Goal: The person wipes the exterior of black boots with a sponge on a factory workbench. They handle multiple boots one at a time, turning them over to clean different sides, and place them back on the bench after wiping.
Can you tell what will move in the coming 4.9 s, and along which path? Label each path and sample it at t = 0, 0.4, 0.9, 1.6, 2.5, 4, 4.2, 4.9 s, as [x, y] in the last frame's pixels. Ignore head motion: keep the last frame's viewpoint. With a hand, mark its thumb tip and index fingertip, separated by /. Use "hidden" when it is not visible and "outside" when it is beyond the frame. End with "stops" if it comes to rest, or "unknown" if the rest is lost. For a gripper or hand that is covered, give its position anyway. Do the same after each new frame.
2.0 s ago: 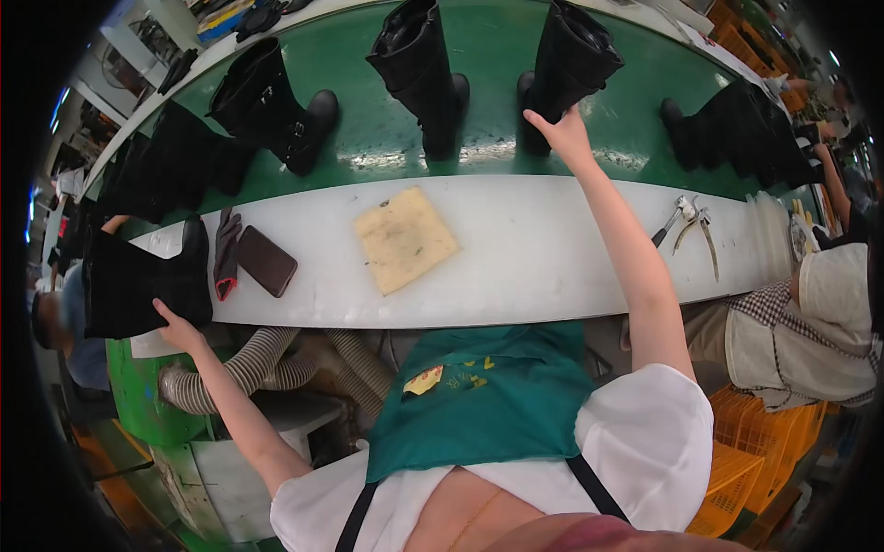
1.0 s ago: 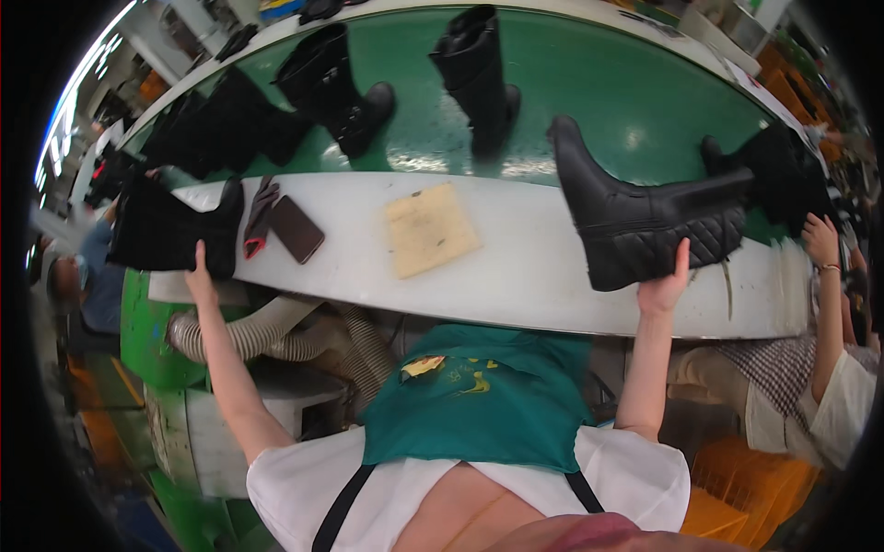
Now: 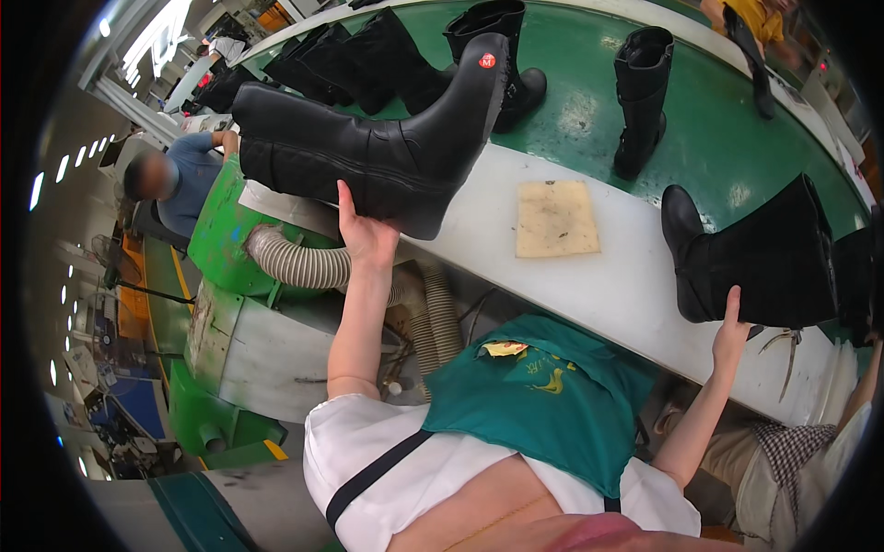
black quilted boot with red sticker: [373, 159] [381, 163] [389, 164] [351, 164] [302, 151] stops
black quilted buckled boot: [749, 266] [749, 266] [749, 265] [751, 267] [729, 280] [804, 245] [822, 218] [815, 228]
black quilted buckled boot: [641, 99] [641, 99] [641, 99] [641, 99] [641, 99] [641, 99] [641, 99] [697, 112]
left hand: [337, 183]/[364, 160] [341, 189]/[371, 165] [350, 191]/[380, 169] [328, 187]/[352, 168] [341, 181]/[307, 185] [664, 277]/[676, 249] [631, 280]/[647, 253] [624, 283]/[641, 261]
right hand: [736, 290]/[745, 280] [736, 292]/[741, 283] [737, 291]/[741, 282] [736, 293]/[738, 285] [756, 323]/[746, 293] [820, 253]/[812, 235] [813, 223]/[810, 223] [654, 146]/[701, 147]

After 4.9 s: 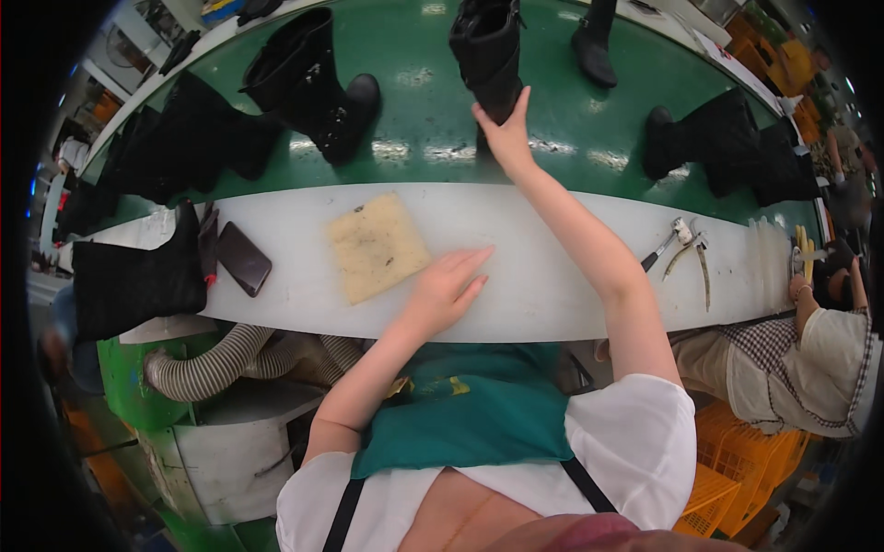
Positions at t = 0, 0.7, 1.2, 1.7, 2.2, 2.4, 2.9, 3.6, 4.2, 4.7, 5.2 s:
black quilted boot with red sticker: [141, 283] [141, 283] [141, 283] [141, 283] [141, 283] [141, 283] [135, 281] [173, 291] [254, 269] [267, 260] [279, 255]
black quilted buckled boot: [490, 66] [603, 260] [589, 257] [499, 205] [631, 125] [630, 117] [643, 143] stops
left hand: [483, 279]/[492, 250] [504, 277]/[499, 226] [443, 221]/[495, 212] [462, 211]/[518, 225] [389, 229]/[399, 200] [278, 257]/[274, 226] [140, 282]/[147, 281] [141, 330]/[149, 291] [201, 301]/[213, 267] [212, 290]/[228, 259] [224, 281]/[245, 248]
right hand: [473, 110]/[531, 88] [622, 287]/[592, 236] [528, 308]/[550, 246] [556, 252]/[550, 175] [646, 125]/[635, 117] [623, 129]/[629, 120] [645, 194]/[660, 174] [559, 226]/[556, 169] [500, 266]/[494, 190] stops

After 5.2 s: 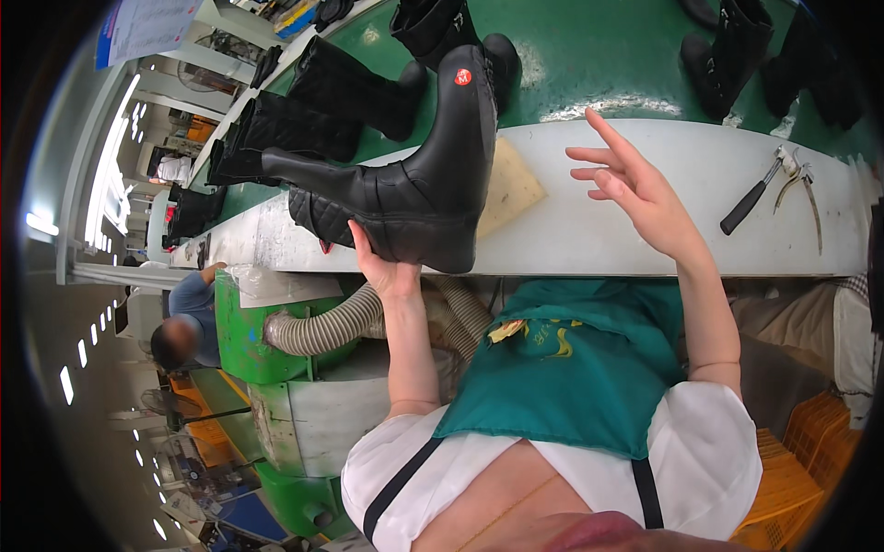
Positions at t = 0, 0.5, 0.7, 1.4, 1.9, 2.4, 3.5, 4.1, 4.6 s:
black quilted boot with red sticker: [401, 196] [414, 194] [416, 194] [452, 188] [466, 187] [466, 186] [466, 187] [467, 178] [460, 193]
left hand: [348, 223]/[368, 193] [360, 222]/[381, 192] [364, 220]/[384, 192] [394, 209]/[419, 191] [402, 206]/[427, 194] stops
right hand: [604, 173]/[593, 115] [603, 177]/[591, 114] [600, 176]/[589, 115] [533, 126]/[528, 91] [550, 139]/[539, 95] [540, 133]/[536, 105] [544, 135]/[539, 107] [548, 136]/[540, 106] [549, 154]/[536, 107]

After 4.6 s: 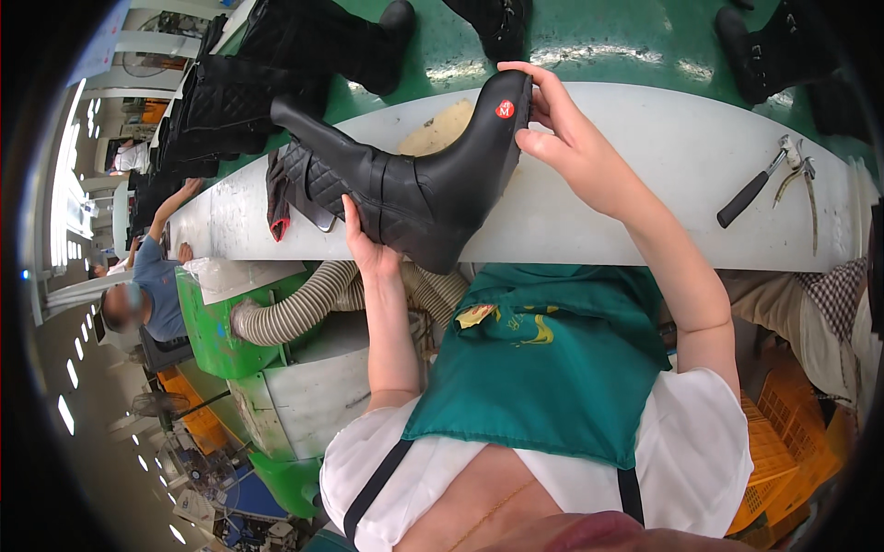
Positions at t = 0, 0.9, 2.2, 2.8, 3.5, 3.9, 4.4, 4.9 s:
black quilted boot with red sticker: [407, 190] [405, 189] outside outside outside stops
black quilted buckled boot: [497, 25] [497, 25] [497, 25] [497, 25] outside [702, 22] [591, 150] [610, 161]
left hand: [341, 200]/[366, 175] [340, 205]/[365, 178] [505, 206]/[504, 176] [509, 232]/[515, 201] [497, 198]/[503, 170] [491, 176]/[495, 154] [489, 157]/[492, 142] [495, 150]/[498, 137]
right hand: [522, 135]/[506, 72] [532, 143]/[537, 59] unknown

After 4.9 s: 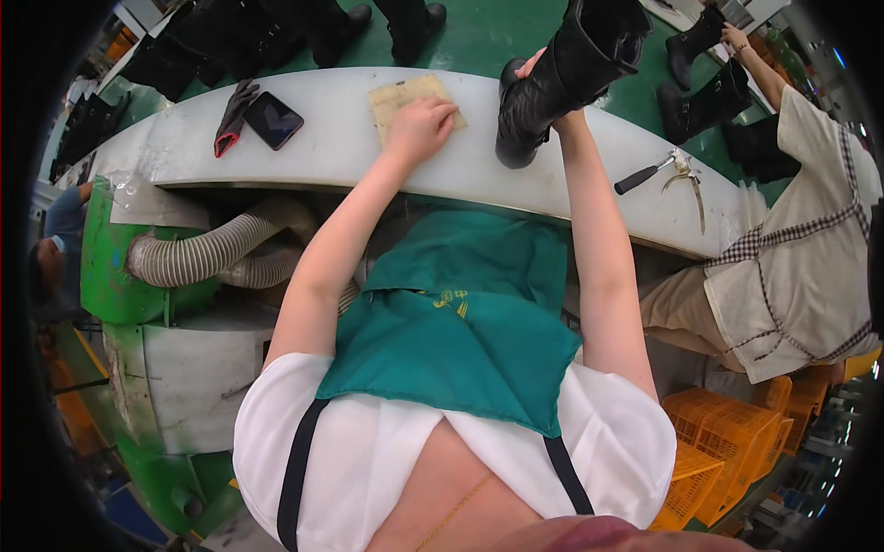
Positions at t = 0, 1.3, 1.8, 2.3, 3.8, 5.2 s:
black quilted buckled boot: [564, 80] [589, 187] [581, 150] [422, 67] [601, 40] [620, 40]
black quilted buckled boot: [412, 25] [412, 25] [412, 25] [412, 25] [412, 25] [595, 160]
left hand: [450, 119]/[454, 110] [506, 129]/[514, 117] [530, 137]/[506, 95] [475, 105]/[531, 118] [472, 53]/[443, 50] [514, 177]/[525, 143]
right hand: [537, 64]/[534, 70] [618, 174]/[596, 179] [639, 133]/[625, 164] [575, 54]/[558, 31] [594, 39]/[612, 38] [634, 147]/[616, 161]

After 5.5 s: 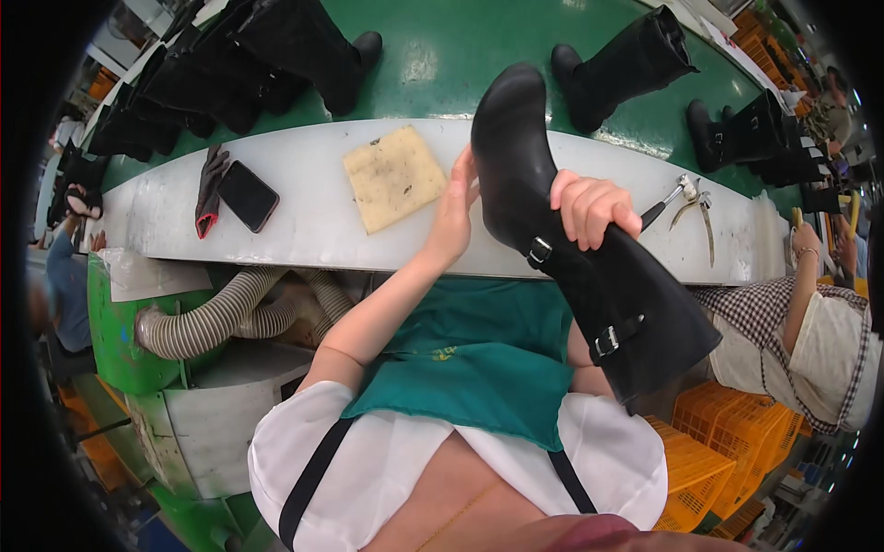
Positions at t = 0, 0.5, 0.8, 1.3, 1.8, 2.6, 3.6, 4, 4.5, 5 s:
black quilted buckled boot: [573, 241] [556, 255] [492, 106] [480, 84] [366, 118] [573, 40] [550, 34] stops
left hand: [454, 168]/[482, 143] [450, 157]/[487, 148] [464, 141]/[512, 153] [460, 122]/[505, 132] [433, 150]/[496, 167] [301, 196]/[302, 209] [315, 206]/[309, 225] [442, 226]/[445, 198] [471, 248]/[478, 220] [462, 250]/[473, 221]
right hand: [630, 219]/[602, 246] [572, 188]/[554, 235] [558, 64]/[515, 52] [567, 118]/[542, 97] [578, 145]/[579, 117] [563, 54]/[579, 47] [511, 189]/[540, 148] [475, 229]/[505, 179] [464, 250]/[476, 209] [472, 242]/[473, 209]

